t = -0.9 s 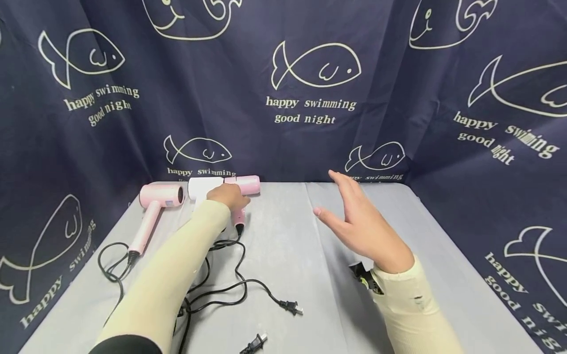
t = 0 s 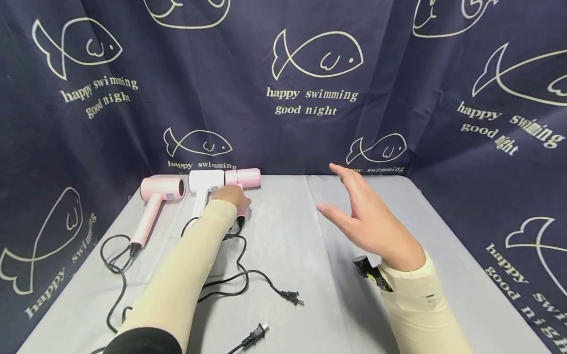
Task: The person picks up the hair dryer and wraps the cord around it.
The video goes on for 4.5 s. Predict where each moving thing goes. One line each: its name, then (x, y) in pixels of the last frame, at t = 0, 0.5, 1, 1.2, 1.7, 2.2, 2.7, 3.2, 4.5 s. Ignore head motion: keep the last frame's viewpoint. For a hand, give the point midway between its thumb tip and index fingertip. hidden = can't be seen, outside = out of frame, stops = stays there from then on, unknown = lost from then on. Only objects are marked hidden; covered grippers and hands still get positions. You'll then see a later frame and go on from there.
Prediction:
pink hair dryer with gold trim and black cord: (242, 183) (242, 183) (242, 183) (242, 183) (239, 183) (239, 183) (245, 141) (254, 123) (250, 160)
left hand: (247, 205) (245, 206) (249, 208) (249, 208) (249, 208) (248, 205) (254, 170) (267, 160) (274, 203)
right hand: (330, 184) (331, 184) (331, 191) (330, 194) (326, 201) (322, 207) (325, 201) (331, 196) (306, 200)

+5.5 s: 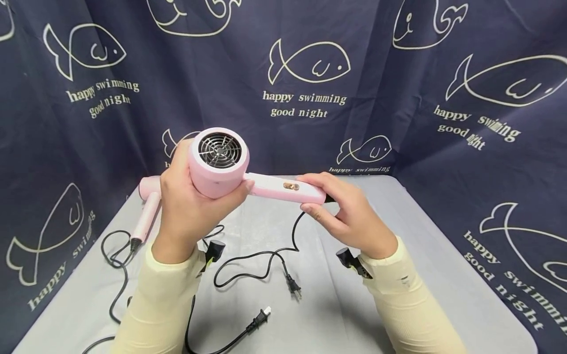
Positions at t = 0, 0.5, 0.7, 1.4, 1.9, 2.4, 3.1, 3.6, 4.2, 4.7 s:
pink hair dryer with gold trim and black cord: (238, 179) (213, 162) (207, 156) (214, 158) (235, 173) (243, 183) (238, 181) (233, 176) (225, 166) (222, 162)
left hand: (235, 161) (206, 145) (196, 140) (207, 145) (227, 158) (242, 168) (240, 164) (234, 158) (226, 146) (223, 144)
right hand: (305, 192) (321, 173) (300, 188) (290, 225) (320, 206) (335, 196) (324, 199) (313, 207) (295, 216) (298, 220)

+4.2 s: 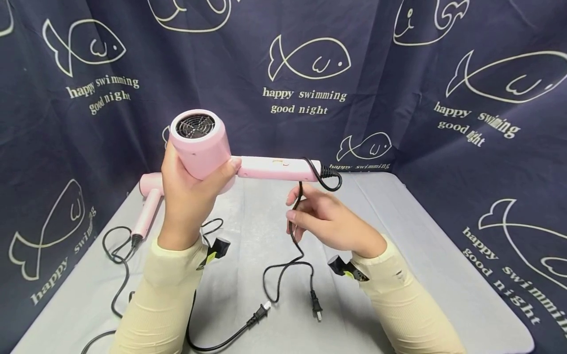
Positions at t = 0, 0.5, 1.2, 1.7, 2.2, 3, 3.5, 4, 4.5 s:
pink hair dryer with gold trim and black cord: (226, 162) (223, 158) (217, 154) (219, 156) (218, 157) (230, 168) (235, 172) (227, 167) (208, 156)
left hand: (227, 143) (223, 140) (214, 138) (217, 140) (215, 139) (227, 146) (235, 149) (225, 146) (201, 134)
right hand: (295, 213) (298, 216) (291, 210) (308, 202) (306, 210) (317, 181) (319, 172) (313, 176) (289, 205)

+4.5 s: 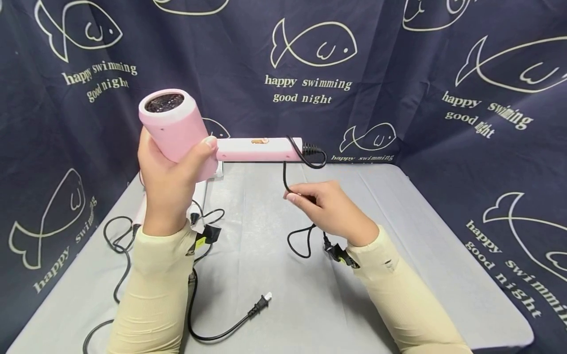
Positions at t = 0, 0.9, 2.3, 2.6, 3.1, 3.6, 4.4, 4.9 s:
pink hair dryer with gold trim and black cord: (208, 148) (226, 152) (235, 169) (233, 165) (223, 156) (219, 150) (240, 163) (246, 172)
left hand: (201, 125) (220, 135) (235, 149) (233, 146) (220, 136) (216, 128) (237, 146) (244, 153)
right hand: (292, 198) (314, 217) (319, 184) (309, 183) (291, 207) (298, 225) (326, 200) (332, 197)

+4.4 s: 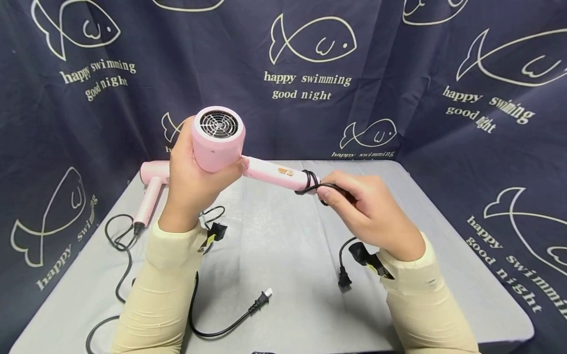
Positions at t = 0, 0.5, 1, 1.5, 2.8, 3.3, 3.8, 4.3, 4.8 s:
pink hair dryer with gold trim and black cord: (238, 160) (244, 169) (240, 167) (228, 159) (239, 155) (244, 167) (244, 173) (238, 168) (227, 157)
left hand: (234, 143) (242, 151) (240, 146) (228, 136) (233, 139) (242, 151) (244, 152) (236, 144) (223, 132)
right hand: (324, 197) (331, 194) (319, 191) (299, 202) (318, 206) (327, 183) (325, 184) (309, 191) (292, 201)

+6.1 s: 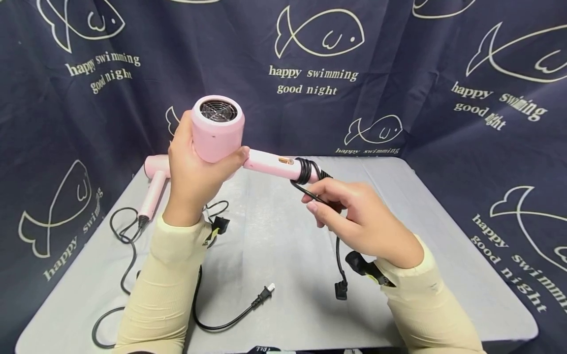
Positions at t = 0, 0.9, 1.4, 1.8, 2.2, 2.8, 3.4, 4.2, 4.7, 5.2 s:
pink hair dryer with gold trim and black cord: (238, 152) (249, 168) (246, 170) (242, 163) (236, 155) (241, 150) (252, 155) (264, 172) (257, 173) (253, 159)
left hand: (234, 135) (252, 150) (248, 149) (241, 141) (236, 129) (238, 130) (245, 134) (262, 153) (256, 150) (250, 135)
right hand: (314, 207) (321, 198) (310, 197) (299, 210) (292, 217) (299, 205) (321, 181) (332, 173) (319, 183) unknown

